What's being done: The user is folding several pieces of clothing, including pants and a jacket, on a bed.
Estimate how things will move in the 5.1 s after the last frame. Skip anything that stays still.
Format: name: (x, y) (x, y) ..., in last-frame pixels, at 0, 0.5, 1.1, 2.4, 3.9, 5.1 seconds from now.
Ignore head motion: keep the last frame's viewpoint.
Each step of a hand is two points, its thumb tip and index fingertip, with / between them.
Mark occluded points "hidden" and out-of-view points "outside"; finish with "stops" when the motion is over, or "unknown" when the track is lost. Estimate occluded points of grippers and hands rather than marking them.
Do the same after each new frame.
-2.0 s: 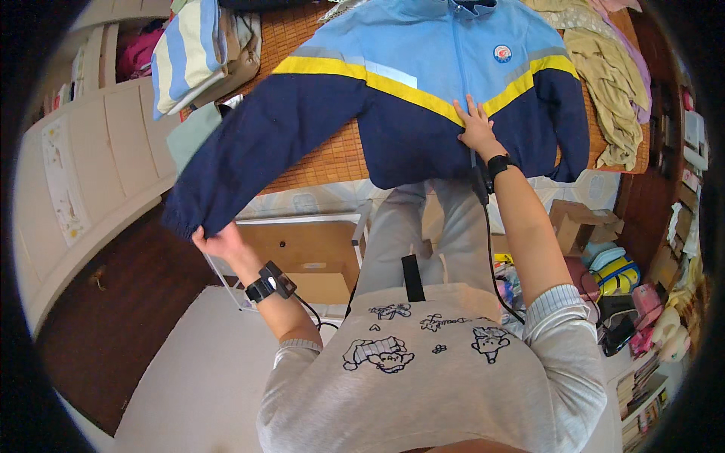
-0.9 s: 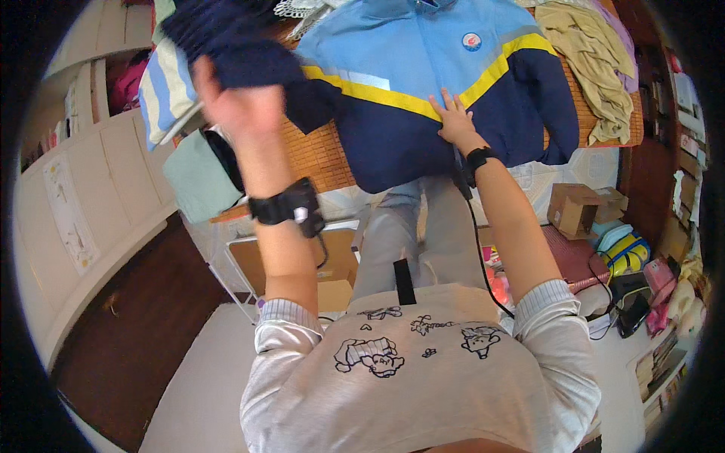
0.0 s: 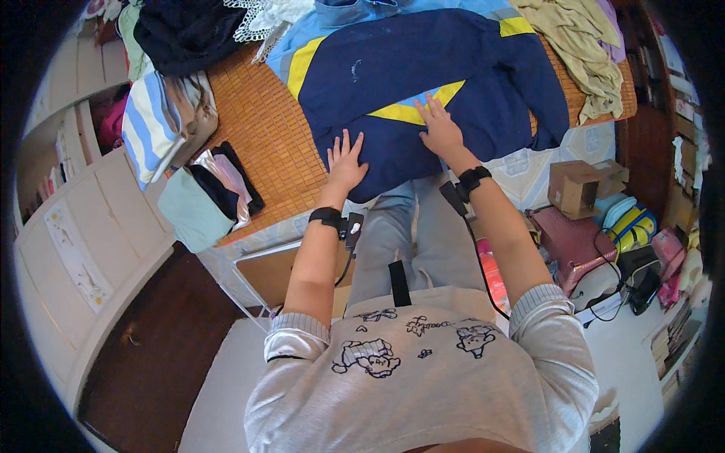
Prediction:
navy and light blue jacket with yellow stripe: (408, 91) (411, 93) (414, 90) (407, 88) (412, 91) (428, 125)
left hand: (365, 163)/(361, 129) (353, 145)/(339, 122) (361, 138)/(334, 123) (306, 115)/(310, 113) (350, 198)/(347, 194) (363, 221)/(366, 221)
right hand: (425, 129)/(416, 98) (523, 118)/(512, 114) (553, 136)/(543, 140) (430, 130)/(433, 120) (517, 143)/(523, 129) (538, 177)/(533, 171)

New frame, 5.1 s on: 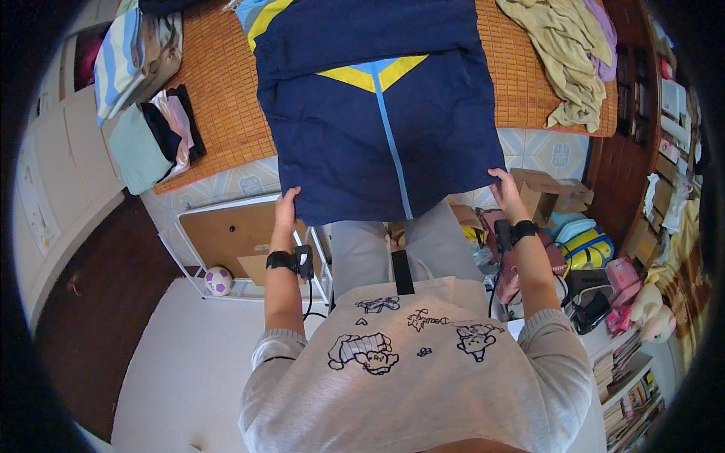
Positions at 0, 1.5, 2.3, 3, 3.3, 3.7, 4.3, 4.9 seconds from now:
navy and light blue jacket with yellow stripe: (379, 96) (355, 55) (359, 55) (398, 67) (408, 64) (426, 55) (432, 63) (434, 68)
left hand: (296, 185)/(300, 187) (280, 74)/(257, 54) (310, 103)/(288, 66) (360, 142)/(350, 120) (381, 144)/(367, 127) (399, 28)/outside (388, 34)/(379, 34) (389, 45)/(388, 52)
right hand: (489, 168)/(485, 163) (424, 80)/(430, 58) (396, 86)/(415, 57) (449, 81)/(444, 46) (461, 77)/(451, 43) (471, 85)/(488, 63) (474, 96)/(469, 98) (482, 89)/(474, 89)

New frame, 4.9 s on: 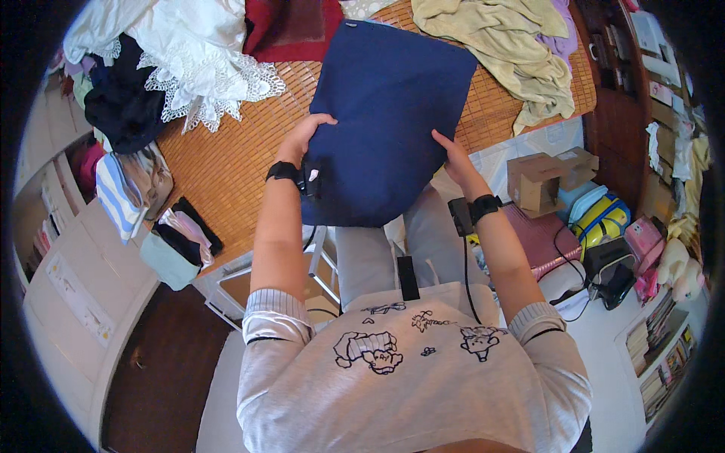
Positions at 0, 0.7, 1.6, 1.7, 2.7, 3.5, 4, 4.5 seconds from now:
navy and light blue jacket with yellow stripe: (383, 122) (379, 46) (373, 120) (376, 115) (368, 103) (369, 102) (373, 104) (383, 145)
left hand: (334, 118)/(338, 120) (272, 79)/(267, 30) (323, 150)/(320, 143) (315, 143)/(312, 136) (365, 112)/(354, 77) (359, 105)/(345, 75) (313, 105)/(289, 113) (333, 162)/(339, 165)
right hand: (435, 128)/(431, 124) (535, 74)/(525, 46) (432, 144)/(433, 138) (440, 135)/(442, 129) (388, 108)/(392, 68) (389, 106)/(392, 67) (423, 113)/(453, 95) (439, 129)/(442, 122)

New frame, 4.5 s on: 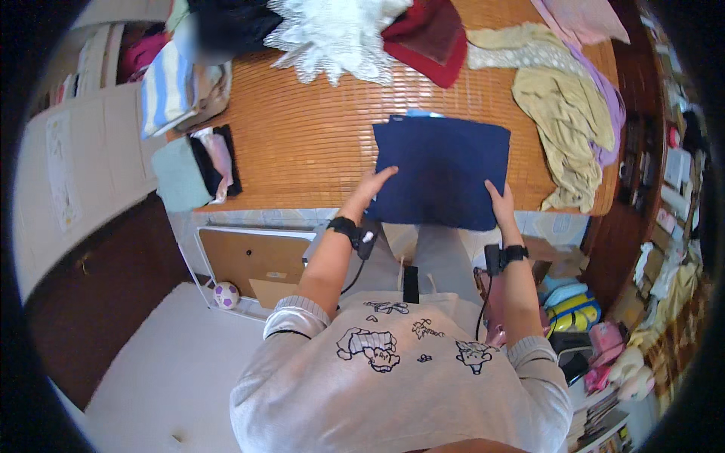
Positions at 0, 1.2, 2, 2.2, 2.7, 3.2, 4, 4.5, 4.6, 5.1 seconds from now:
navy and light blue jacket with yellow stripe: (439, 172) (179, 201) (234, 179) (255, 183) (252, 175) (267, 153) (253, 156) (259, 168) stops
white lace-trimmed garment: (334, 34) (334, 34) (334, 34) (334, 34) (334, 34) (334, 34) (334, 34) (334, 34) outside outside
left hand: (395, 166)/(393, 171) (165, 197)/(177, 182) (208, 175)/(219, 164) (228, 171)/(241, 161) (235, 163)/(245, 159) (253, 156)/(255, 156) (244, 179)/(233, 175) (296, 246)/(301, 245) (300, 246)/(305, 247) (287, 220)/(292, 218)
right hand: (488, 179)/(490, 175) (241, 157)/(250, 141) (296, 163)/(307, 149) (323, 176)/(334, 166) (324, 172)/(334, 164) (333, 154)/(349, 147) (393, 136)/(398, 133) (377, 18)/(386, 11) (372, 22)/(381, 17) (386, 19)/(373, 10)

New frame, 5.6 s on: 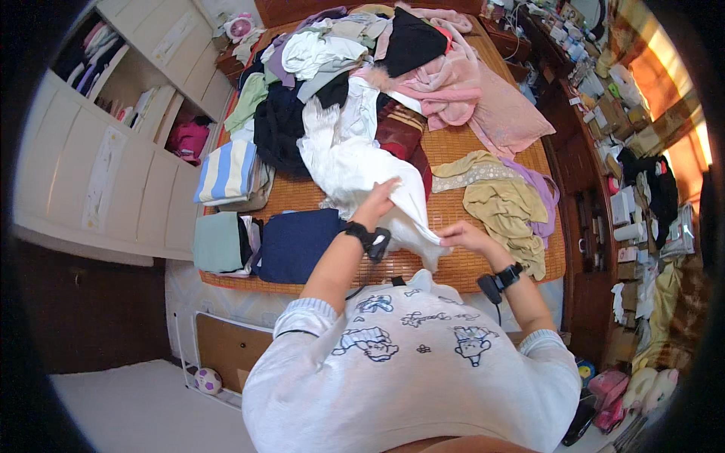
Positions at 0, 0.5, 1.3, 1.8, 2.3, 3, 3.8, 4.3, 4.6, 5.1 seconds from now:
white lace-trimmed garment: (368, 176) (426, 199) (410, 213) (418, 196) (417, 227) (424, 243) (407, 243) (409, 243) (415, 275) (426, 297)
left hand: (397, 174)/(396, 170) (428, 229)/(465, 212) (377, 185)/(398, 187) (391, 165)/(406, 161) (404, 228)/(418, 231) (386, 227)/(372, 220) (391, 188)/(392, 178) (358, 181)/(355, 180) (361, 173)/(362, 168) (419, 208)/(426, 213)
right hand: (442, 240)/(433, 234) (463, 193)/(439, 204) (410, 266)/(398, 260) (443, 231)/(429, 224) (426, 200)/(426, 170) (483, 254)/(481, 238) (419, 204)/(422, 184) (460, 170)/(456, 160) (456, 176)/(451, 172) (476, 239)/(480, 235)

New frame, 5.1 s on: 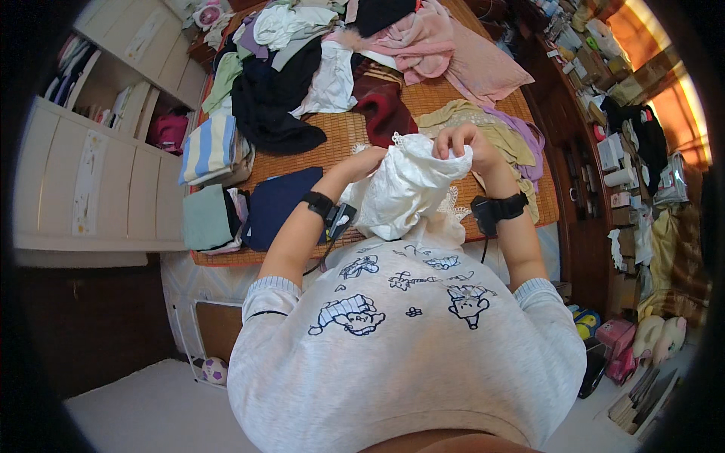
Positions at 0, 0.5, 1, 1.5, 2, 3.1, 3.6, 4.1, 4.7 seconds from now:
white lace-trimmed garment: (408, 190) (396, 189) (400, 202) (398, 208) (439, 184) (466, 130) (438, 146) (424, 235) (460, 205)
left hand: (397, 150)/(405, 155) (394, 135)/(407, 136) (389, 242)/(388, 243) (377, 255)/(386, 258) (423, 196)/(437, 186) outside unknown
right hand: (458, 160)/(461, 158) (443, 188)/(422, 159) (425, 227)/(415, 227) (436, 242)/(429, 238) (498, 134)/(493, 119) (604, 105)/(615, 93) unknown

